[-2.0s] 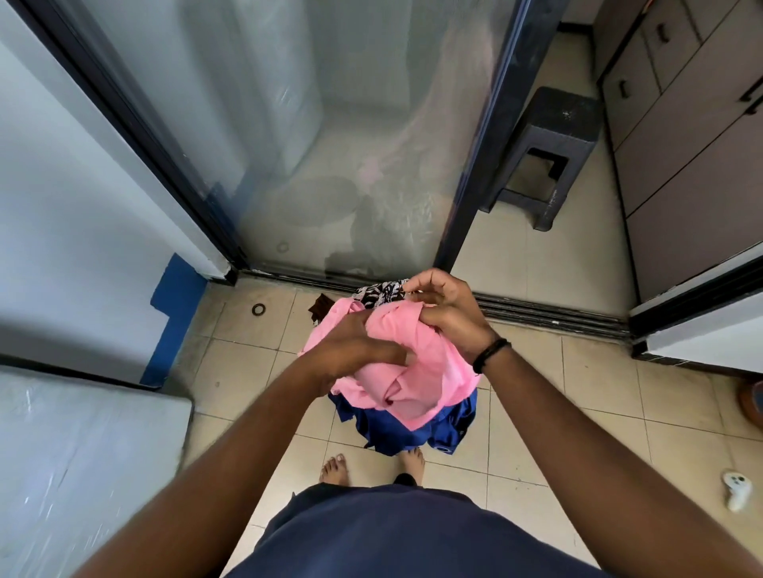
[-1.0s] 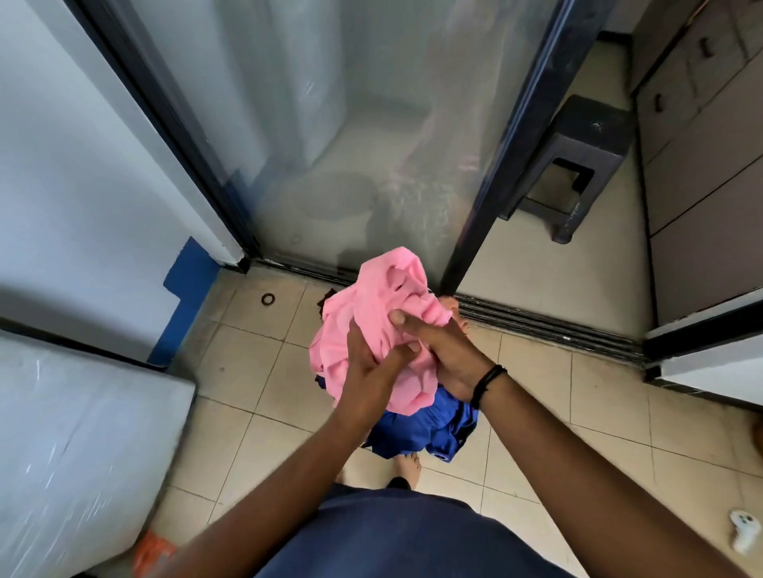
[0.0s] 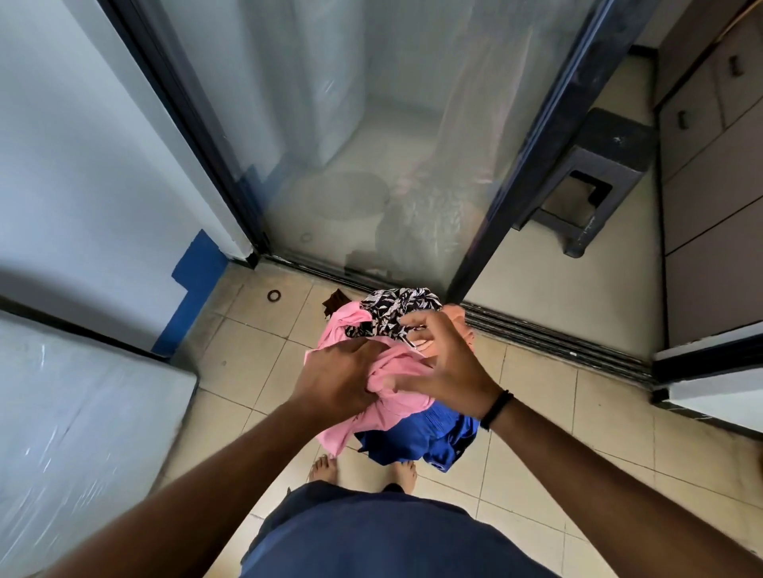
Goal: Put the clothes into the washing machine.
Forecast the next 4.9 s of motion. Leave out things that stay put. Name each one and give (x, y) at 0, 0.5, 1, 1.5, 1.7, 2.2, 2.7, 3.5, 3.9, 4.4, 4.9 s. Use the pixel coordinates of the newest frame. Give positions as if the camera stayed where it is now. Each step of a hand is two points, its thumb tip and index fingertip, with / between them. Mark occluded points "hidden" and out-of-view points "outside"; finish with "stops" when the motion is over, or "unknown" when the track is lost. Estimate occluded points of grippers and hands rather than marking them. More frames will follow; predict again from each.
pink garment: (376, 384) (387, 345) (350, 384) (381, 371) (384, 331) (397, 337) (375, 352) (400, 383) (404, 377) (402, 358) (387, 307)
left hand: (381, 383)/(384, 344) (397, 375)/(375, 345) (374, 420)/(392, 312) (382, 388)/(359, 329) (399, 358)/(366, 306) (362, 306)/(353, 329) (307, 343)/(310, 354) (398, 413)/(407, 325) (416, 395)/(427, 375) (402, 360)/(405, 344) (399, 371)/(377, 324)
right hand: (386, 372)/(401, 324) (397, 357)/(381, 337) (399, 393)/(359, 382) (411, 383)/(400, 326) (428, 320)/(384, 334) (416, 341)/(396, 303) (401, 332)/(391, 308) (405, 339)/(394, 348) (395, 297)/(390, 296) (404, 312)/(381, 352) (386, 330)/(416, 277)

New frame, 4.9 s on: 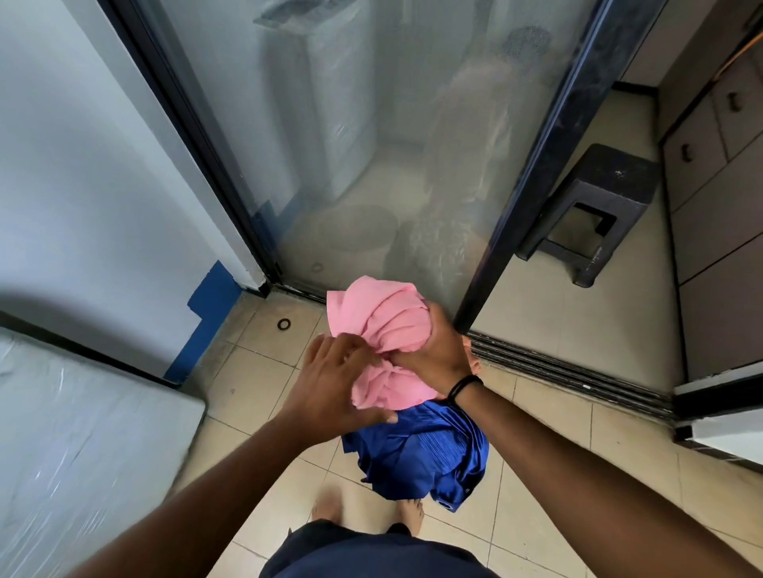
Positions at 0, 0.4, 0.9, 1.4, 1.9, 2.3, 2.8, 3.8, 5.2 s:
pink garment: (381, 336) (394, 298) (362, 337) (354, 342) (355, 401) (275, 338) (105, 364) outside outside
left hand: (391, 399)/(372, 353) (362, 332)/(350, 335) (349, 350)/(359, 342) (349, 383)/(305, 289) (366, 381)/(354, 340) (266, 349)/(241, 321) (61, 374)/(11, 369) outside outside
right hand: (380, 358)/(411, 307) (367, 392)/(363, 334) (387, 305)/(385, 316) (396, 391)/(379, 336) (386, 376)/(341, 348) (309, 307)/(339, 274) (137, 312)/(161, 348) outside outside

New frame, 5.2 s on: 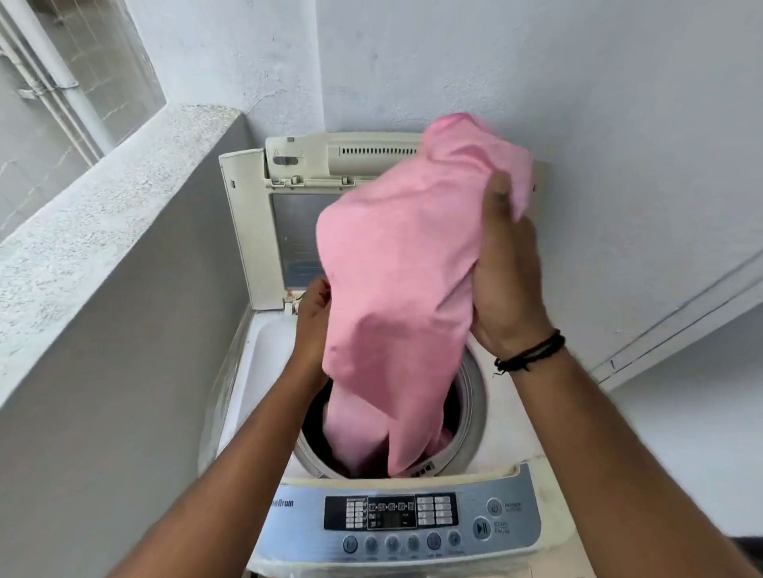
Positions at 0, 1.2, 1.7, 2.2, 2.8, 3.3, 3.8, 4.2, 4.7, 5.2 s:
pink garment: (405, 292) (378, 431) (377, 443) (375, 437) (381, 425) (381, 425) (381, 425) (381, 425) hidden hidden
left hand: (352, 294)/(349, 301) (367, 413)/(360, 378) (357, 434)/(352, 412) (367, 419)/(349, 386) (352, 401)/(335, 375) (350, 450)/(335, 434) (386, 445)/(382, 430) outside outside outside
right hand: (478, 188)/(435, 218) (376, 406)/(384, 382) (367, 440)/(370, 409) (376, 438)/(375, 387) (413, 423)/(415, 423) (437, 423)/(438, 434) (476, 459)/(479, 447) outside outside unknown

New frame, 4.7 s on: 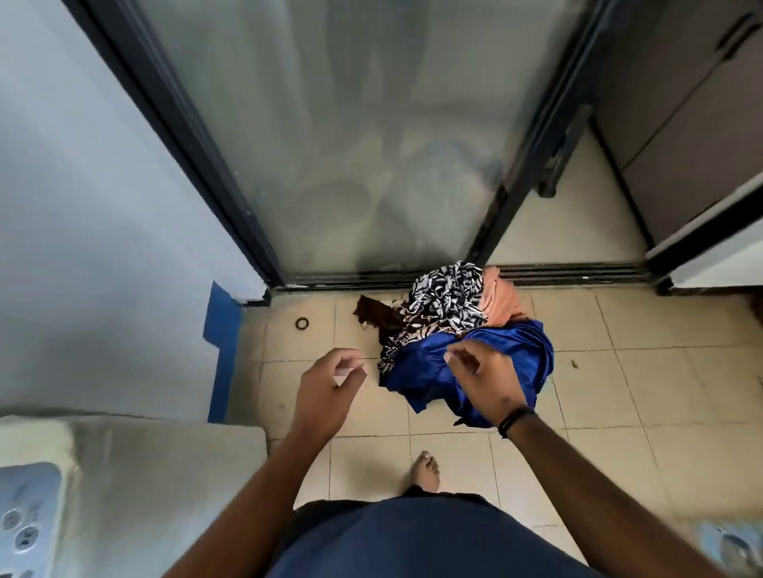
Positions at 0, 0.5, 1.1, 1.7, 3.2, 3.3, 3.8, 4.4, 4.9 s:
black-and-white patterned garment: (439, 304) (439, 304) (439, 304) (441, 293) (496, 316) (503, 314) (497, 288) (527, 310) (498, 304)
left hand: (363, 368)/(362, 357) (447, 318)/(443, 311) (457, 279)/(455, 279) (448, 297)/(443, 296) (521, 267)/(497, 242) (535, 262)/(507, 236) (508, 256)/(513, 248) (564, 260)/(517, 209) (527, 258)/(519, 250)
right hand: (447, 357)/(446, 356) (507, 322)/(506, 319) (485, 290)/(486, 288) (455, 296)/(455, 295) (520, 253)/(514, 256) (521, 253)/(506, 259) (543, 232)/(536, 243) (564, 245)/(542, 235) (537, 251)/(543, 217)

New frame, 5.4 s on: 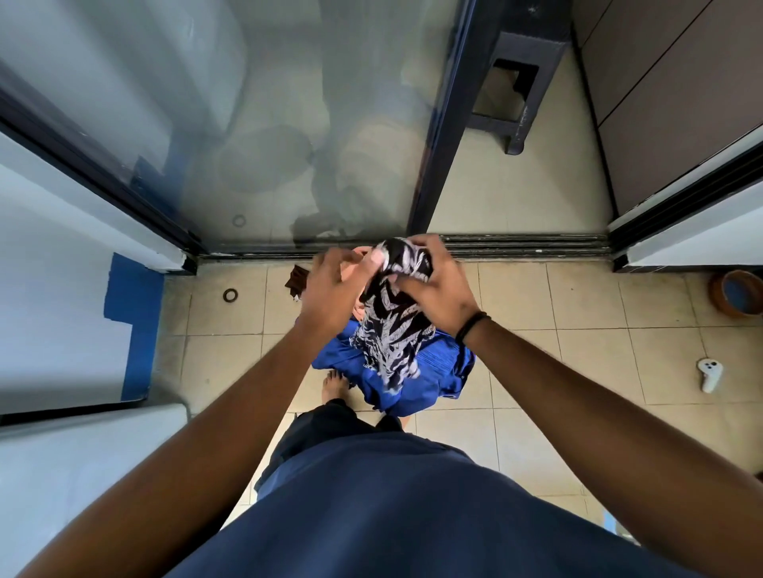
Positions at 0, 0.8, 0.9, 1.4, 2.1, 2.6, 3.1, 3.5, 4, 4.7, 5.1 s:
black-and-white patterned garment: (393, 310) (380, 311) (386, 309) (425, 277) (390, 248) (278, 287) (6, 478) outside outside outside outside
left hand: (382, 250)/(365, 256) (372, 249)/(394, 280) (369, 246)/(392, 277) (430, 314)/(418, 249) (397, 253)/(384, 232) (261, 276)/(261, 265) outside outside unknown
right hand: (389, 281)/(401, 247) (371, 348)/(370, 258) (377, 311)/(387, 250) (442, 252)/(418, 287) (400, 260)/(416, 212) (294, 272)/(297, 246) (5, 440)/(45, 423) outside outside outside outside

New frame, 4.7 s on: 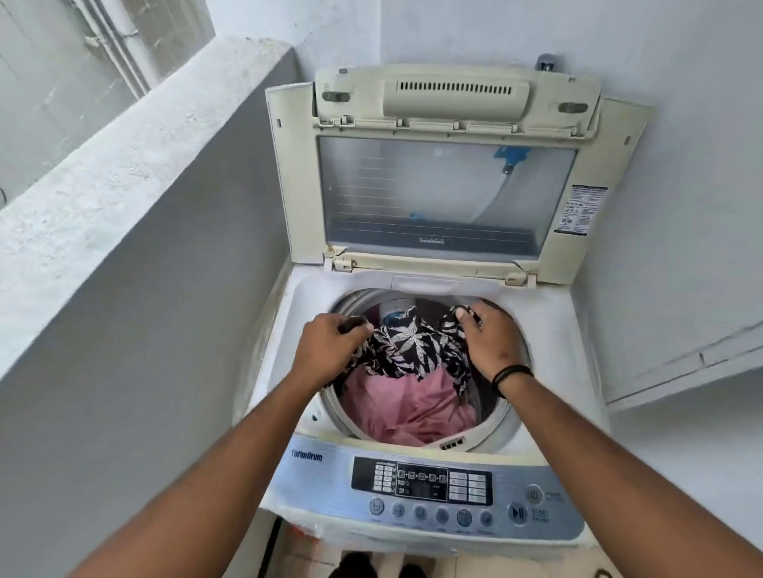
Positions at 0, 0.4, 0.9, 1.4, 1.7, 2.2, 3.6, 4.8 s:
black-and-white patterned garment: (408, 343) (406, 400) (403, 402) (406, 377) (407, 364) (410, 365) hidden hidden
left hand: (369, 328)/(356, 348) (381, 352)/(373, 355) (394, 393)/(385, 375) (393, 360)/(385, 337) (394, 399)/(395, 364) (395, 367)/(395, 328) outside outside
right hand: (461, 312)/(459, 324) (448, 355)/(447, 362) (411, 399)/(411, 363) (422, 365)/(421, 348) (411, 402)/(411, 365) (435, 383)/(444, 361) outside outside

